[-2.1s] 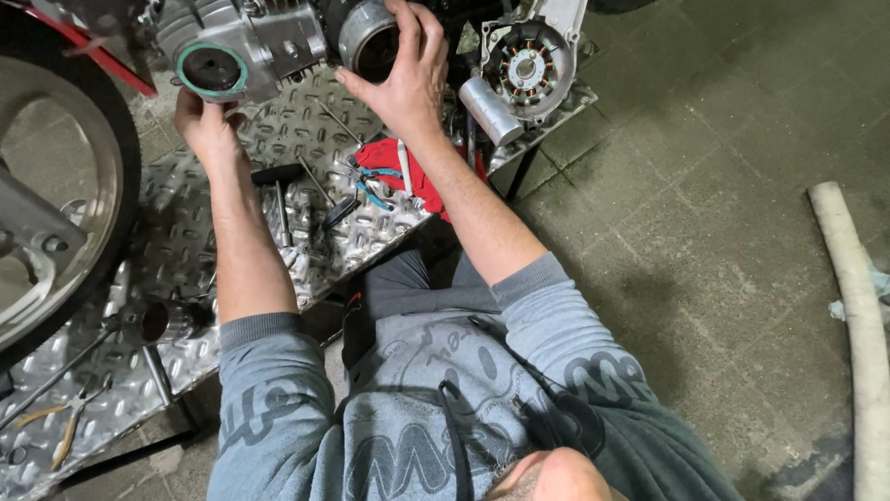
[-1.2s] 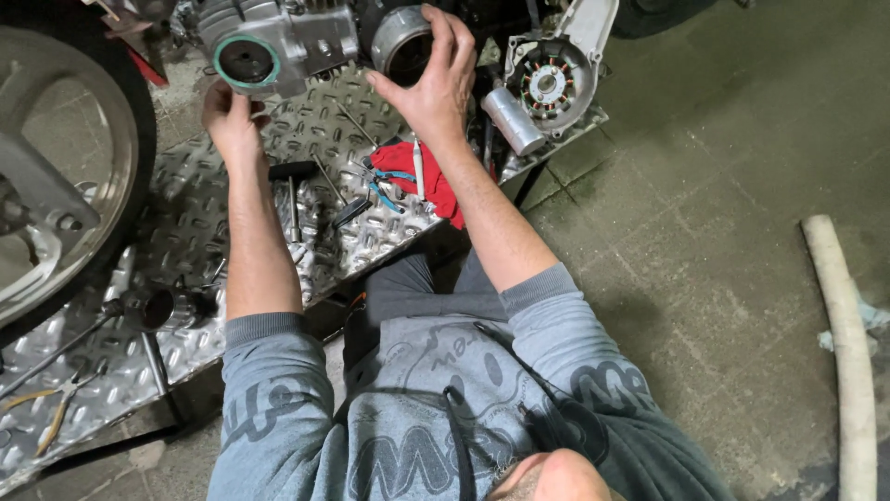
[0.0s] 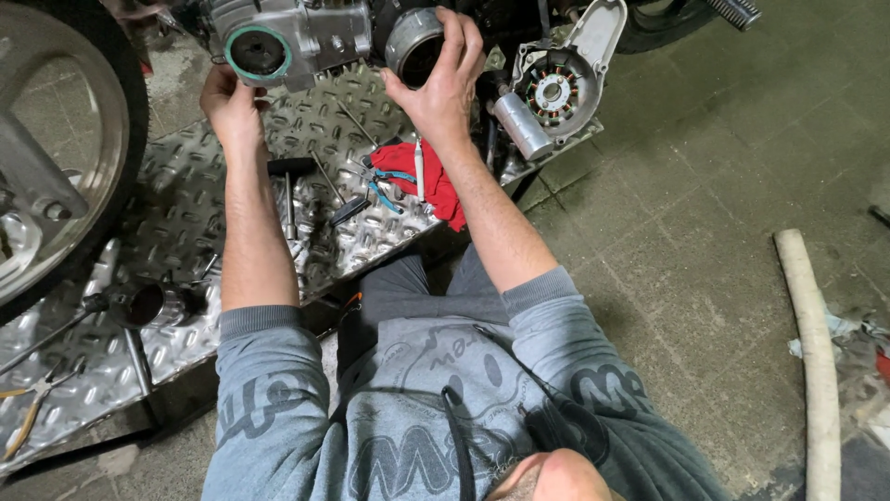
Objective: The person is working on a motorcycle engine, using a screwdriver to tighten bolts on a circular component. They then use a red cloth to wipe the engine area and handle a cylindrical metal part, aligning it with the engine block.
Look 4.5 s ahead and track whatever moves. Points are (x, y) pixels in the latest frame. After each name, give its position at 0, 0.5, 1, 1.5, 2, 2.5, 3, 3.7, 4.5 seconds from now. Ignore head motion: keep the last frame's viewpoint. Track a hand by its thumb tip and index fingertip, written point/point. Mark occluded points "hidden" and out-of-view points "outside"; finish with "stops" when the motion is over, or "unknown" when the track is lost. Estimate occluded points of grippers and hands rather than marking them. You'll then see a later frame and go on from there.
T-handle socket wrench with dark grip: (338, 195) (338, 195) (338, 195) (338, 195) (338, 195) (338, 195) (338, 195) (338, 195) (360, 214)
left hand: (247, 60)/(248, 75) (247, 60)/(248, 74) (247, 62)/(249, 76) (243, 59)/(247, 75) (243, 61)/(246, 74) (264, 106)/(266, 97) (389, 309)/(387, 304) (381, 298)/(384, 280) (340, 185)/(324, 165)
right hand: (390, 73)/(444, 10) (390, 75)/(441, 10) (389, 77)/(440, 10) (383, 72)/(443, 8) (383, 74)/(444, 9) (384, 62)/(452, 6) (399, 77)/(459, 13) (357, 225)/(353, 210) (357, 228)/(347, 205)

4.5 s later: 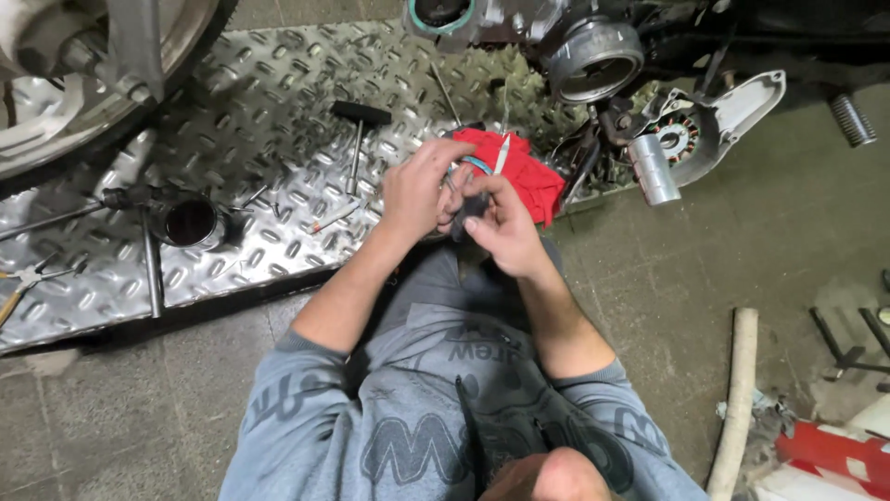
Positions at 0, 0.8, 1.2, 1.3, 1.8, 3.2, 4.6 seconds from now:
T-handle socket wrench with dark grip: (460, 202) (466, 103) (460, 99) (465, 103) (466, 97) (479, 88) (476, 69)
left hand: (467, 171)/(463, 146) (488, 77)/(480, 69) (489, 75)/(469, 67) (490, 75)/(470, 67) (493, 63)/(475, 59) (512, 58)/(487, 55) (506, 29)/(479, 29)
right hand: (469, 221)/(469, 194) (489, 137)/(496, 124) (431, 153)/(428, 138) (436, 162)/(437, 146) (465, 142)/(474, 112) (505, 116)/(488, 104) (497, 122)/(517, 102)

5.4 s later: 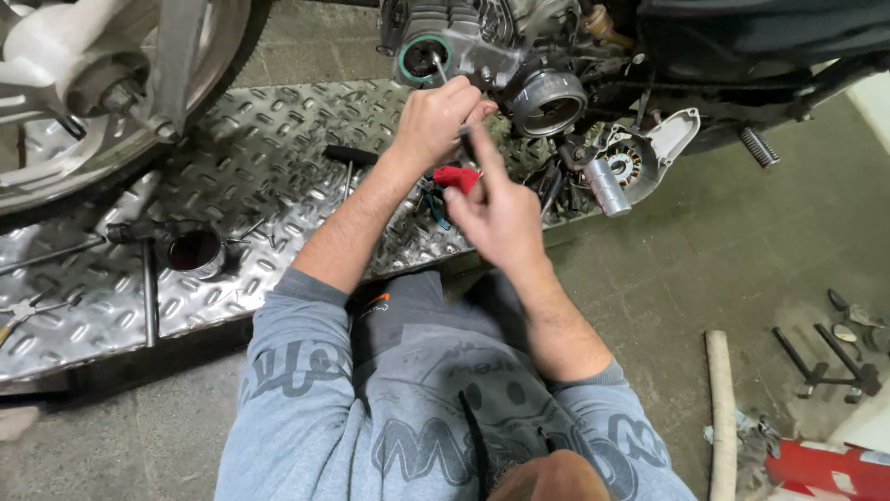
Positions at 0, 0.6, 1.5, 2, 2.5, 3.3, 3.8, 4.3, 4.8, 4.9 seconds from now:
left hand: (495, 110)/(470, 110) (493, 96)/(469, 100) (487, 91)/(465, 96) (487, 88)/(465, 93) (484, 80)/(463, 85) (493, 99)/(468, 105) (493, 98)/(469, 104) (484, 88)/(462, 95) stops
right hand: (451, 195)/(475, 131) (475, 202)/(496, 156) (472, 202)/(494, 149) (463, 201)/(490, 136) (452, 194)/(446, 137) (483, 191)/(510, 137) (456, 202)/(474, 142) (449, 206)/(452, 168) (472, 203)/(494, 159) (477, 203)/(502, 161)

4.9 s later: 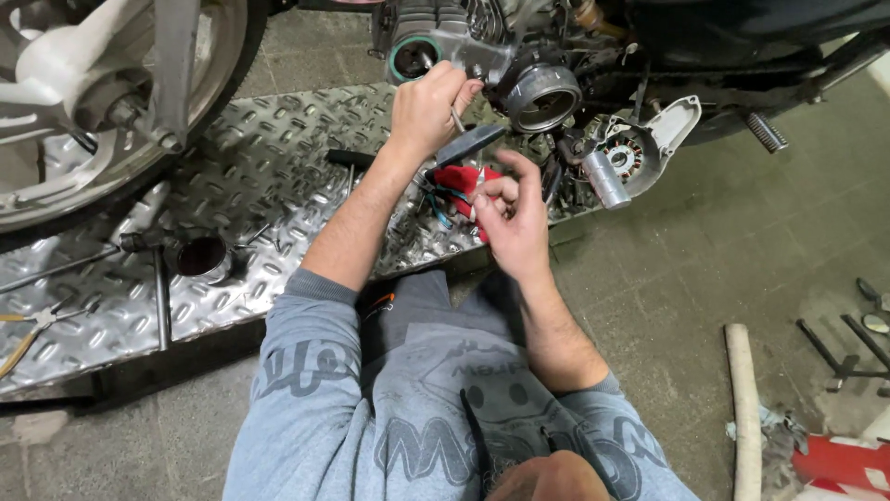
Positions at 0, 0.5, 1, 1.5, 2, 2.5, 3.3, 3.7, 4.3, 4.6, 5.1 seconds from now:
T-handle socket wrench with dark grip: (456, 120) (476, 180) (495, 204) (475, 153) (454, 122) (433, 139) (443, 122) (435, 111) (440, 116) stops
left hand: (480, 85)/(459, 91) (465, 133)/(458, 116) (437, 63)/(419, 57) (341, 196)/(339, 193) (428, 131)/(426, 104) (461, 117)/(435, 119) (468, 91)/(443, 98) (478, 125)/(456, 125) (475, 112)/(450, 113) (472, 107)/(445, 110) (469, 103)/(445, 107)
right hand: (477, 198)/(501, 155) (497, 196)/(502, 179) (515, 219)/(524, 199) (497, 176)/(495, 163) (481, 145)/(474, 133) (436, 158)/(433, 150) (451, 162)/(455, 166) (447, 161)/(449, 131) (436, 199)/(442, 155) (433, 198)/(439, 158) (429, 202)/(441, 148)

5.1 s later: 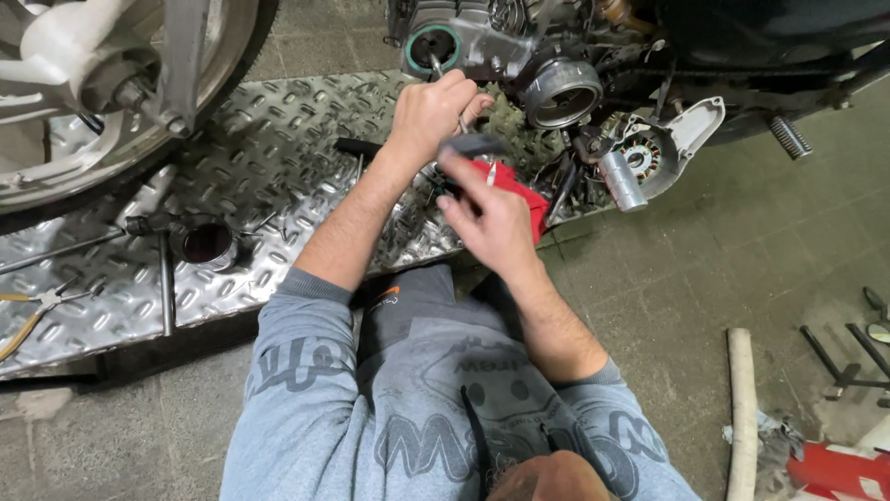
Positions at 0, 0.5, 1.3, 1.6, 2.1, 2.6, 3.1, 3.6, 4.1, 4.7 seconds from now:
T-handle socket wrench with dark grip: (458, 116) (457, 117) (450, 122) (451, 123) (451, 124) (450, 126) (451, 123) (447, 124) (439, 121) (435, 117)
left hand: (490, 98)/(464, 101) (486, 96)/(459, 100) (479, 93)/(453, 99) (479, 93)/(453, 98) (478, 89)/(450, 94) (476, 85)/(449, 89) (475, 79)/(449, 86) (473, 76)/(447, 82) (455, 89)/(446, 78) (426, 92)/(442, 115)
right hand: (445, 201)/(460, 146) (454, 197)/(470, 153) (450, 193)/(472, 135) (455, 175)/(468, 134) (453, 172)/(472, 141) (459, 181)/(445, 145) (459, 195)/(468, 166) (454, 200)/(455, 174) (439, 172)/(448, 132) (525, 113)/(581, 79)

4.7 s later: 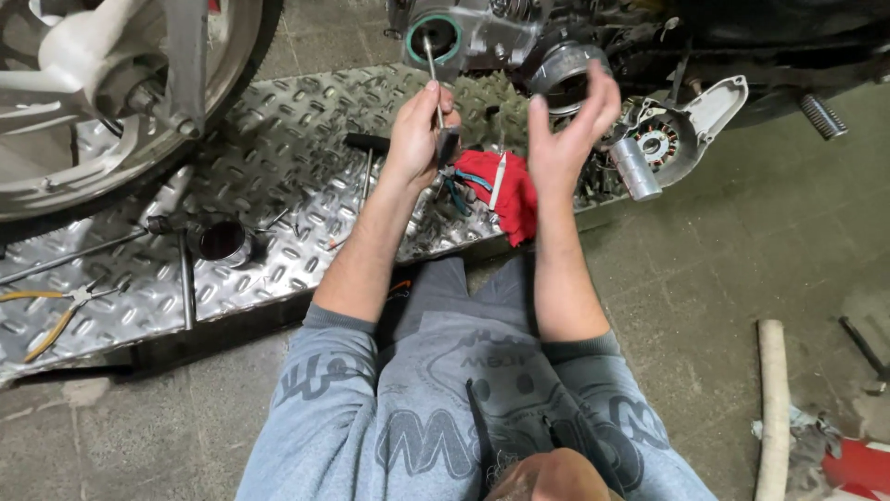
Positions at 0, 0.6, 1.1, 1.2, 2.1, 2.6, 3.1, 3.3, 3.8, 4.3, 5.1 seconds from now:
right hand: (530, 104)/(587, 65) (536, 84)/(600, 50) (532, 95)/(581, 52) stops

